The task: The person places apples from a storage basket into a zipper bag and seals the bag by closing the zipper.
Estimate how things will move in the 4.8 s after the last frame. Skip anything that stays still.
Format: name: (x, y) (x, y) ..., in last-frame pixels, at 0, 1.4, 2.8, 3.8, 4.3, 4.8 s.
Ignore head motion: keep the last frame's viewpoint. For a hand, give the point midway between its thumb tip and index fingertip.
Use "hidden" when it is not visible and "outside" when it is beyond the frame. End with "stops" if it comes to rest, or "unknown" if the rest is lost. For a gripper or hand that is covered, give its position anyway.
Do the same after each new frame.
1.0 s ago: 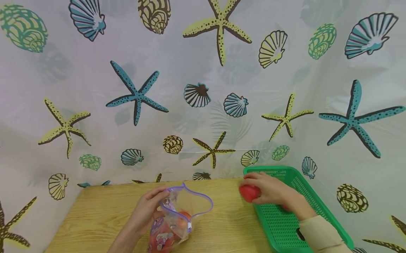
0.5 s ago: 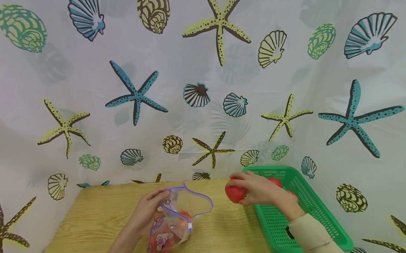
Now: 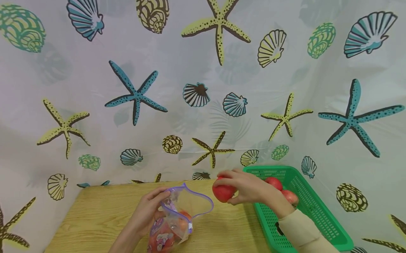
red apple: (224, 189) (188, 196) hidden hidden hidden hidden
left hand: (174, 187) (175, 184) (162, 183) stops
right hand: (221, 191) (189, 199) (236, 181) (258, 181) (264, 183) (273, 185)

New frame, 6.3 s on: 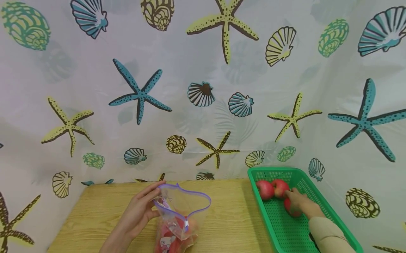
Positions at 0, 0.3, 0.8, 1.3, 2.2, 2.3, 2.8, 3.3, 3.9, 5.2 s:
red apple: (294, 206) (294, 206) (292, 206) (288, 198) (274, 185) (271, 184) (260, 179) (249, 178) (234, 176) (192, 203)
left hand: (166, 181) (166, 182) (167, 182) (168, 182) (168, 184) (168, 184) (169, 184) (170, 184) (172, 185) (176, 184)
right hand: (285, 200) (286, 202) (285, 202) (281, 195) (268, 183) (265, 182) (254, 178) (243, 177) (230, 176) (191, 203)

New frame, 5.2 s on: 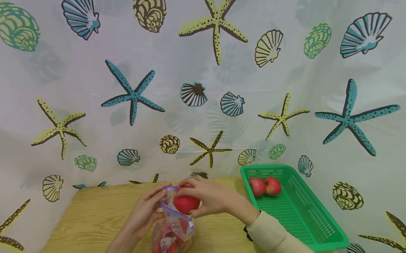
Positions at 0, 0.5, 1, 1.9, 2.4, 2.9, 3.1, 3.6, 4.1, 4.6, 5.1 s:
red apple: (187, 201) (186, 214) stops
left hand: (171, 183) (165, 184) (165, 184) (164, 185) stops
right hand: (185, 201) (201, 187) (231, 175) (248, 176) (250, 179) (249, 182) (249, 185) (250, 187) (251, 187) (252, 185) (253, 181)

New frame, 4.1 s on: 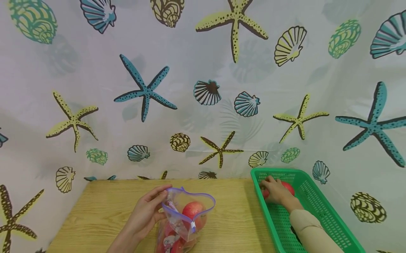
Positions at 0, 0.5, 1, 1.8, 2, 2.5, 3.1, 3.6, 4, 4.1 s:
clear zipper bag with purple seal: (183, 221) (183, 221) (184, 223) (185, 224) (184, 224) (185, 223) (185, 224) (177, 225) stops
red apple: (267, 190) (267, 188) (269, 183) (253, 175) (247, 173) (232, 173) (206, 188) (189, 198) (185, 198) (184, 199)
left hand: (172, 185) (173, 185) (174, 186) (175, 187) (175, 187) (177, 186) (179, 183) stops
right hand: (261, 190) (262, 188) (264, 184) (249, 177) (244, 176) (229, 178) (203, 192) (187, 196) stops

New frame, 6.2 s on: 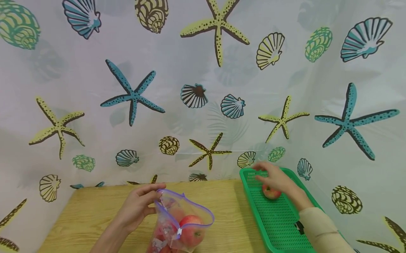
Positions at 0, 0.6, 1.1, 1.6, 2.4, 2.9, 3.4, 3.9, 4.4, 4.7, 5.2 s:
red apple: (271, 190) (271, 190) (271, 189) (269, 189) (268, 189) (266, 181) (256, 174) (244, 171) (228, 175) (212, 182) (191, 200)
right hand: (252, 170) (260, 175) (261, 180) (260, 185) (259, 185) (258, 178) (250, 172) (239, 171) (222, 175) (208, 183) (187, 202)

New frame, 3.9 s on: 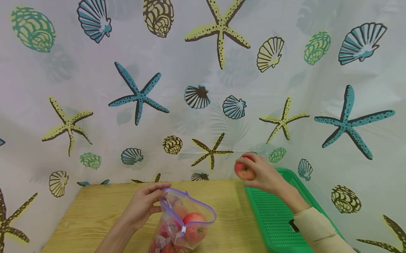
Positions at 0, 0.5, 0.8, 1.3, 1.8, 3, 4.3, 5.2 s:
red apple: (245, 169) (229, 172) (214, 179) (193, 195) (186, 201) (180, 205) stops
left hand: (172, 184) (173, 184) (174, 184) (175, 182) (173, 180) (169, 179) (165, 202) (180, 219)
right hand: (240, 169) (224, 173) (210, 180) (190, 197) (182, 200) (186, 186) (189, 188) (195, 188)

